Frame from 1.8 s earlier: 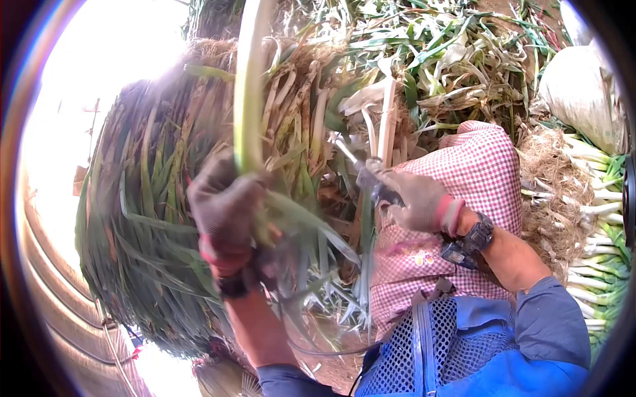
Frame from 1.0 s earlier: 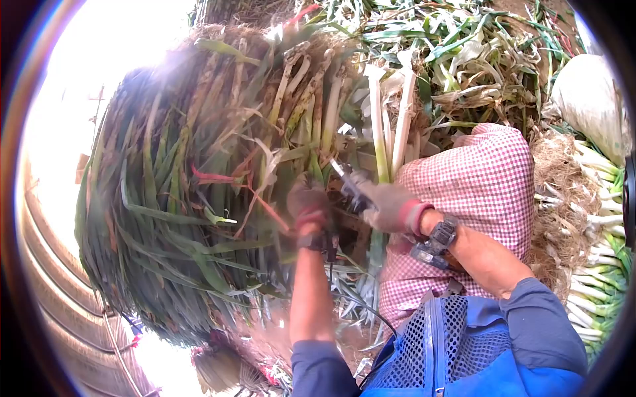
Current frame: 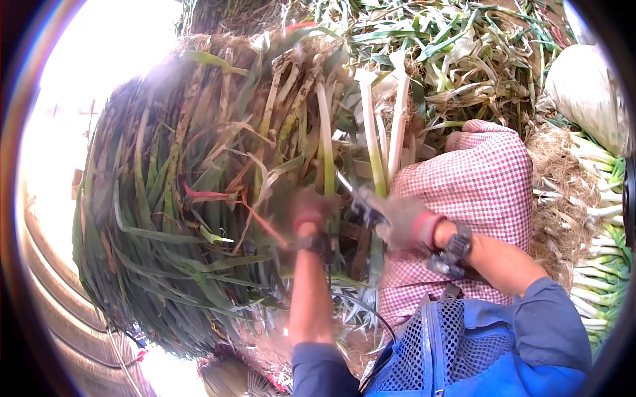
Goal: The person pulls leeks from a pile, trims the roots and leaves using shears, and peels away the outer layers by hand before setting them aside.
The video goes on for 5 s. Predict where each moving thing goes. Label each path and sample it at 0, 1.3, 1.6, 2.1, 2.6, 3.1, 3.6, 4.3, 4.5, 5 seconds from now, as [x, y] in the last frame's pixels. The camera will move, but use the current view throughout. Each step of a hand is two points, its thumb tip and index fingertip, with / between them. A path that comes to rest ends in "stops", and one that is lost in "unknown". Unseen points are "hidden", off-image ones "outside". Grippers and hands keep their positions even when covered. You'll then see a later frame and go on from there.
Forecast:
black trimming tool with metal tip: [362, 203] [378, 181] [353, 210] [339, 186] [360, 221] [356, 193] [353, 185] [394, 212] [383, 223] [364, 209]
slender white-stemmed leek: [326, 134] [440, 179] [411, 169] stops
thick white-stemmed leek: hidden [313, 153] [313, 153] [313, 154] [318, 149] [316, 171] [321, 171] [341, 175] [389, 166] [381, 158]
left hand: [338, 194]/[321, 193] [403, 278]/[396, 267] [337, 223]/[335, 215] [316, 199]/[308, 197] [328, 205]/[305, 199] [336, 225]/[325, 207] [339, 219]/[321, 200] [369, 238]/[360, 221] [393, 254]/[382, 232] [336, 213]/[325, 206]
right hand: [383, 225]/[367, 185] [396, 202]/[385, 161] [374, 233]/[360, 193] [356, 206]/[345, 172] [381, 240]/[363, 199] [376, 215]/[359, 173] [374, 205]/[359, 165] [414, 244]/[398, 202] [404, 243]/[383, 202] [384, 231]/[371, 185]

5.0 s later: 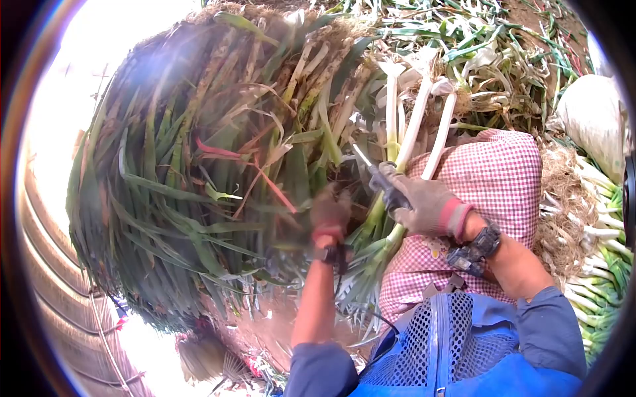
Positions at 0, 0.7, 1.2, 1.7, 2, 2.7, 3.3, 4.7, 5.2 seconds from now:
black trimming tool with metal tip: [383, 184] [389, 187] [365, 169] [376, 165] [396, 191] [375, 234] [373, 232] [393, 180] [408, 147]
thin pale leek: [341, 124] [350, 147] [416, 126] [416, 126] [416, 126] [416, 126] [416, 126] [416, 126] hidden
long white-stemmed leek: hidden [333, 123] [336, 145] [346, 137] [346, 149] [344, 151] [341, 151] [366, 176] [406, 199]
left hand: [348, 190]/[337, 183] [364, 222]/[353, 217] [331, 194]/[321, 194] [344, 196]/[332, 194] [340, 205]/[338, 196] [344, 207]/[334, 200] [343, 208]/[329, 201] [365, 243]/[358, 228] [387, 262]/[384, 243]
right hand: [400, 207]/[392, 162] [406, 212]/[395, 171] [379, 187]/[369, 153] [384, 184]/[380, 142] [409, 214]/[401, 171] [391, 258]/[377, 217] [390, 253]/[377, 212] [405, 202]/[399, 162] [415, 166]/[409, 123]

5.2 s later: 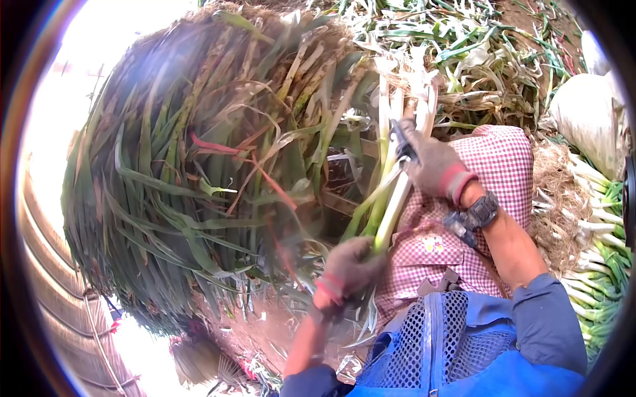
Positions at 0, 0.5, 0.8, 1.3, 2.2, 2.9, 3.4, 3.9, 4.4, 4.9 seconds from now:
black trimming tool with metal tip: [401, 142] [355, 146] [357, 113] [368, 131] [401, 170] [397, 203] [389, 207] [374, 197] [365, 135] [371, 166]
long white-stemmed leek: [400, 191] [413, 123] [413, 123] [413, 123] [413, 123] [413, 123] [413, 123] [413, 123] [413, 123] hidden
pale green-stemmed leek: [333, 124] [330, 126] [335, 113] [354, 113] [367, 120] [354, 110] [357, 132] [343, 134] [343, 135] [354, 127]
left hand: [382, 256]/[379, 237] [340, 177]/[335, 173] [334, 151]/[322, 144] [337, 159]/[324, 154] [348, 177]/[344, 172] [346, 139]/[345, 137] [351, 180]/[342, 174] [338, 180]/[336, 175] [346, 183]/[336, 171] [332, 203]/[325, 193]
right hand: [408, 160]/[402, 118] [363, 159]/[359, 132] [368, 128]/[366, 102] [374, 146]/[368, 120] [416, 206]/[399, 143] [410, 228]/[402, 183] [404, 226]/[394, 185] [386, 215]/[378, 178] [372, 148]/[371, 118] [380, 188]/[377, 144]

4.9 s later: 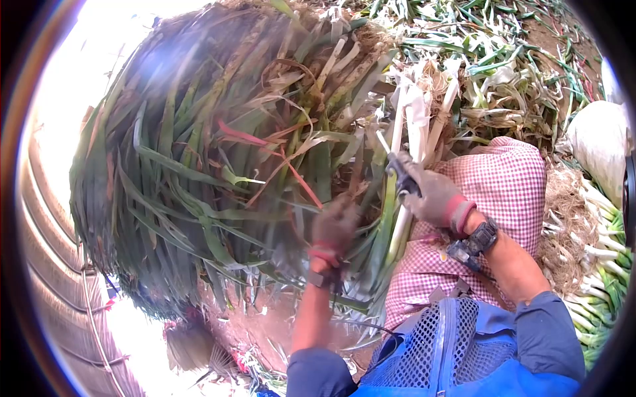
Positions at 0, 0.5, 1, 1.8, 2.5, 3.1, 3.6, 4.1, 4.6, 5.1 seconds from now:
black trimming tool with metal tip: [400, 173] [377, 174] [359, 188] [353, 133] [360, 188] [383, 198] [387, 198] [403, 198] [390, 202] [392, 219]
thin yellowish leek: hidden [323, 85] [324, 109] [322, 129] [379, 156] hidden hidden hidden hidden hidden
red twine strip: [302, 183] [305, 118] [306, 123] [306, 123] [306, 123] [282, 152] [322, 184] hidden hidden hidden
left hand: [356, 205]/[349, 194] [307, 133]/[290, 129] [319, 176]/[312, 170] [322, 197]/[323, 193] [395, 244]/[389, 235] [298, 146]/[296, 144] [409, 224]/[409, 223] [399, 12]/outside [300, 190]/[267, 180] [297, 227]/[276, 219]
right hand: [408, 195]/[408, 151] [384, 199]/[382, 156] [372, 212]/[362, 166] [363, 154]/[357, 122] [381, 212]/[362, 171] [397, 223]/[389, 179] [401, 223]/[393, 182] [396, 215]/[394, 175] [401, 224]/[394, 179] [402, 239]/[394, 198]

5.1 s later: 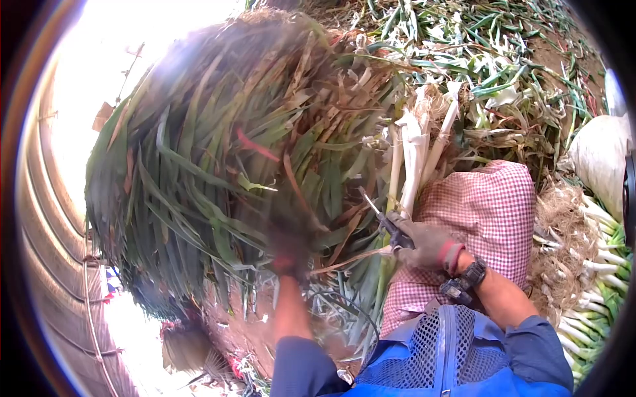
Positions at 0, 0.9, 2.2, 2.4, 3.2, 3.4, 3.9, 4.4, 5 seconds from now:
black trimming tool with metal tip: [392, 229] [374, 232] [372, 230] [372, 218] [377, 170] [386, 211] [382, 159] [388, 182] [391, 183]
leek with ragged outer skin: hidden [343, 165] [343, 168] [343, 169] [357, 181] [357, 181] [363, 178] [365, 189] [359, 198]
left hand: [304, 235]/[284, 227] [332, 226]/[324, 218] [346, 208]/[341, 198] [346, 209]/[341, 199] [363, 219]/[358, 213] [365, 220]/[360, 214] [367, 222]/[363, 216] [366, 236]/[366, 230] [350, 250]/[356, 248]
right hand: [401, 248]/[394, 210] [389, 248]/[381, 208] [385, 252]/[377, 211] [381, 243]/[376, 201] [385, 189]/[383, 154] [396, 227]/[392, 188] [388, 175]/[389, 145] [394, 200]/[396, 166] [397, 204]/[399, 167]

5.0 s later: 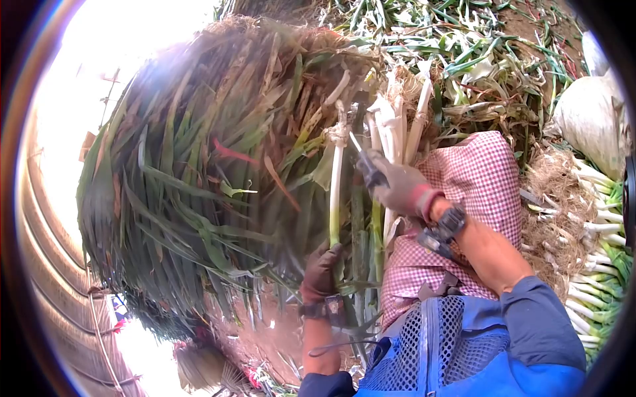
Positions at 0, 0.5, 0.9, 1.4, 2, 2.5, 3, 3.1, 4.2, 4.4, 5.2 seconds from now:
black trimming tool with metal tip: [369, 169] [365, 174] [359, 158] [353, 156] [377, 154] [354, 207] [347, 219] [348, 200] [342, 129] [349, 146] [365, 189]
leek with ragged outer skin: [335, 187] [332, 189] [333, 189] [334, 183] [373, 196] [361, 171] stops
leek with mottled stem: hidden hidden hidden hidden hidden [314, 113] [313, 141] [316, 145] [325, 143] [323, 141] [373, 158]
left hand: [338, 241]/[344, 239] [334, 241]/[351, 234] [332, 242]/[355, 232] [336, 242]/[356, 233] [380, 267]/[373, 254] [282, 177]/[273, 171] [307, 202]/[300, 200] [316, 199]/[314, 201] [340, 198]/[322, 190] [333, 196]/[319, 189] [327, 187]/[320, 177]
right hand: [377, 188]/[375, 152] [375, 191]/[371, 158] [369, 177]/[365, 142] [364, 172]/[359, 140] [381, 171]/[380, 139] [369, 223]/[360, 184] [362, 232]/[348, 193] [360, 222]/[350, 185] [353, 146]/[348, 120] [356, 163]/[354, 135] [377, 203]/[369, 169]

